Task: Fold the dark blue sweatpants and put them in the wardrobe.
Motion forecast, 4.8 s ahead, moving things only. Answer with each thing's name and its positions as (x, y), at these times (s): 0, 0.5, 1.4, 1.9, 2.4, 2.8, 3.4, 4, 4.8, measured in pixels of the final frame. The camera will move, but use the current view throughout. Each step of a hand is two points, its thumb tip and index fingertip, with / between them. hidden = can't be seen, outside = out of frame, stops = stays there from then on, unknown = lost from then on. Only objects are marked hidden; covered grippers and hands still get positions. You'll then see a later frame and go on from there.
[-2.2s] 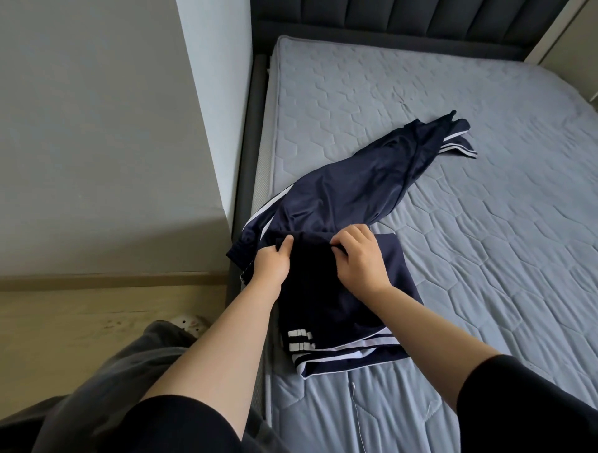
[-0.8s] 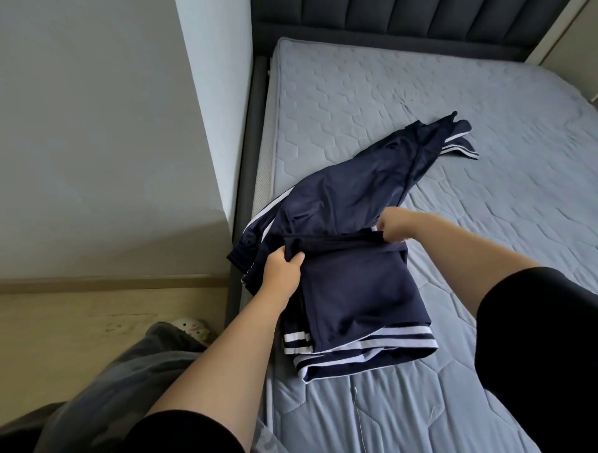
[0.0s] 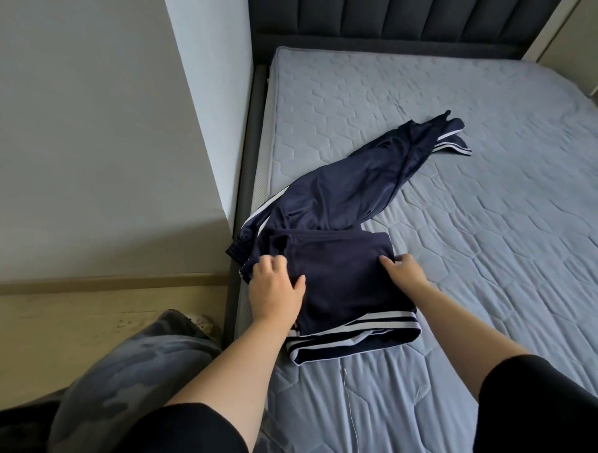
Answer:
left hand: (302, 274)/(283, 260) (301, 285)/(280, 269) (322, 315)/(326, 310) (292, 329)/(311, 321) (283, 300)/(298, 301) (292, 302)/(293, 304) (291, 308)/(295, 308) (290, 302)/(297, 309) (282, 331)/(281, 333)
right hand: (378, 257)/(391, 264) (373, 283)/(379, 278) (365, 332)/(370, 320) (422, 313)/(411, 303) (409, 306)/(404, 299) (400, 290)/(400, 302) (414, 308)/(410, 302) (419, 327)/(415, 329) (414, 352)/(418, 359)

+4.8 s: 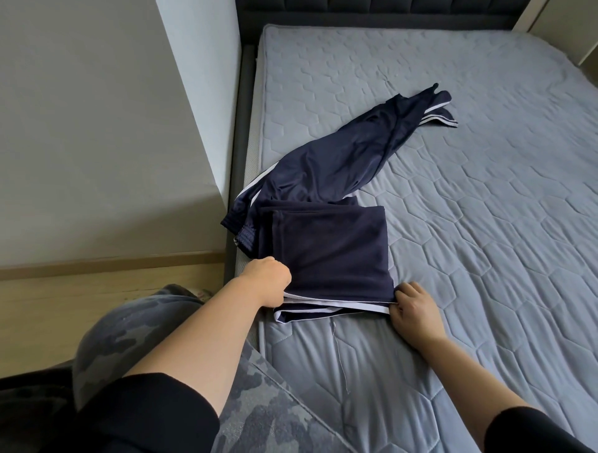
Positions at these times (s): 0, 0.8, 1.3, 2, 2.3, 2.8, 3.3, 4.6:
dark blue sweatpants with white stripes: (332, 260) (324, 261) (326, 263) (311, 250) (212, 201) outside outside hidden
left hand: (275, 291)/(275, 292) (300, 258)/(272, 251) (300, 260)/(285, 258) (297, 237)/(290, 218) (175, 177)/(173, 163) outside outside unknown
right hand: (397, 305)/(400, 310) (336, 248)/(343, 223) (316, 249)/(321, 224) (319, 208)/(296, 153) (228, 177)/(196, 103) outside outside unknown

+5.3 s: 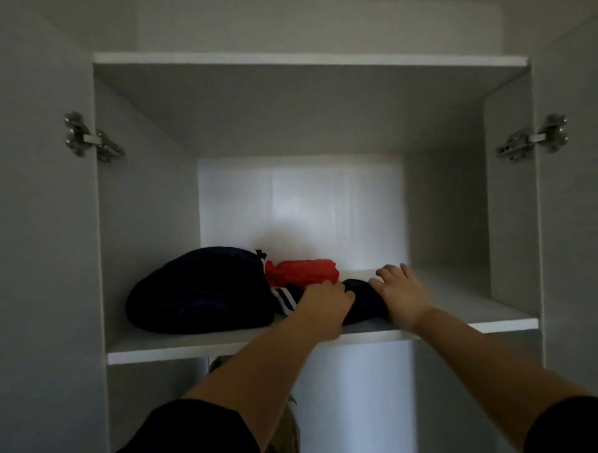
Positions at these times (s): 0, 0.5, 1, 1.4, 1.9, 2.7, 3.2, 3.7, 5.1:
dark blue sweatpants with white stripes: (350, 301) (347, 296) (329, 294) (323, 294) (356, 302) (356, 302) hidden hidden hidden
left hand: (335, 310)/(344, 290) (330, 272)/(326, 274) (320, 284)/(309, 280) (316, 284)/(308, 286) (370, 306)/(358, 264) unknown
right hand: (373, 303)/(369, 279) (393, 294)/(391, 276) (335, 286)/(334, 283) (332, 286)/(335, 286) (405, 303)/(407, 268) unknown

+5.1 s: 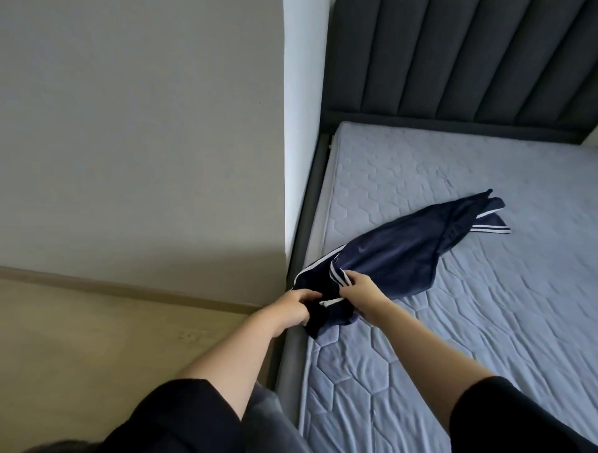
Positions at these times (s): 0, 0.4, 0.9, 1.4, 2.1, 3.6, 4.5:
dark blue sweatpants with white stripes: (397, 257) (344, 248) outside hidden outside hidden outside
left hand: (302, 321)/(322, 296) (256, 250)/(258, 251) outside outside outside outside outside
right hand: (346, 296)/(330, 285) (279, 221)/(279, 214) outside outside outside outside outside

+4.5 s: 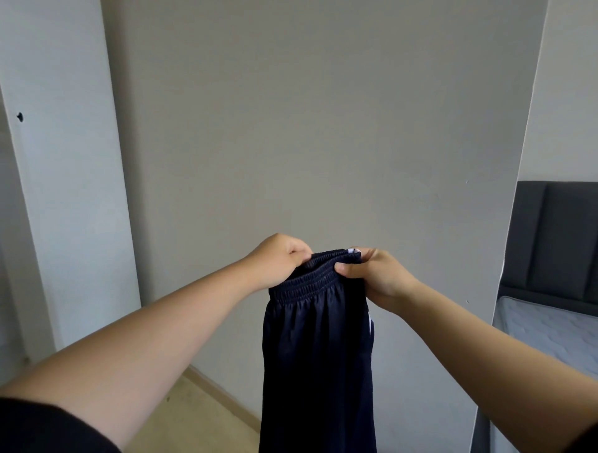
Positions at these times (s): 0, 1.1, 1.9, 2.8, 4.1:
dark blue sweatpants with white stripes: (318, 369) (333, 358) (356, 366) (365, 360) (361, 364)
left hand: (307, 250)/(319, 265) (319, 269)/(322, 247) (325, 297)/(326, 295) (343, 272)/(346, 262) (355, 278)/(352, 251)
right hand: (333, 271)/(326, 265) (368, 266)/(362, 255) (378, 273)/(374, 262) (400, 257)/(396, 250) (360, 261)/(355, 252)

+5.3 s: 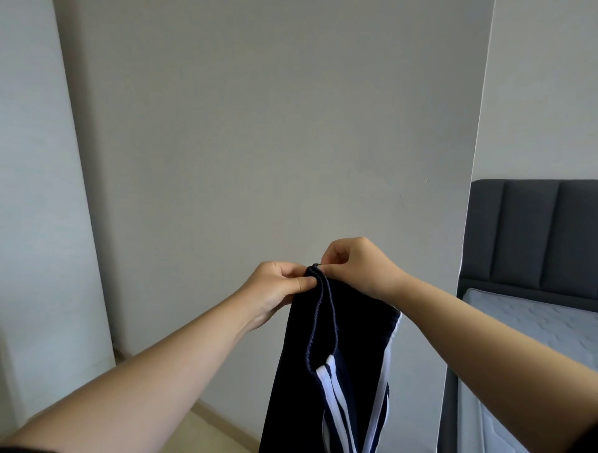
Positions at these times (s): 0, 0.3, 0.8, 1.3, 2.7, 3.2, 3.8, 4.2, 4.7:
dark blue sweatpants with white stripes: (329, 374) (332, 375) (325, 378) (306, 375) (304, 368) (298, 369) (319, 366) (322, 365) (314, 372)
left hand: (314, 283)/(320, 278) (314, 268)/(322, 277) (309, 295)/(300, 301) (282, 268)/(281, 276) (289, 257)/(295, 251) (294, 262)/(303, 259) (319, 294)/(323, 246) (323, 263)/(313, 272) (335, 277)/(315, 282)
right hand: (313, 268)/(322, 272) (326, 276)/(348, 287) (323, 280)/(334, 286) (334, 289)/(351, 292) (327, 263)/(327, 280) (314, 276)/(313, 277) (348, 265)/(335, 243) (337, 259)/(343, 268) (335, 263)/(346, 272)

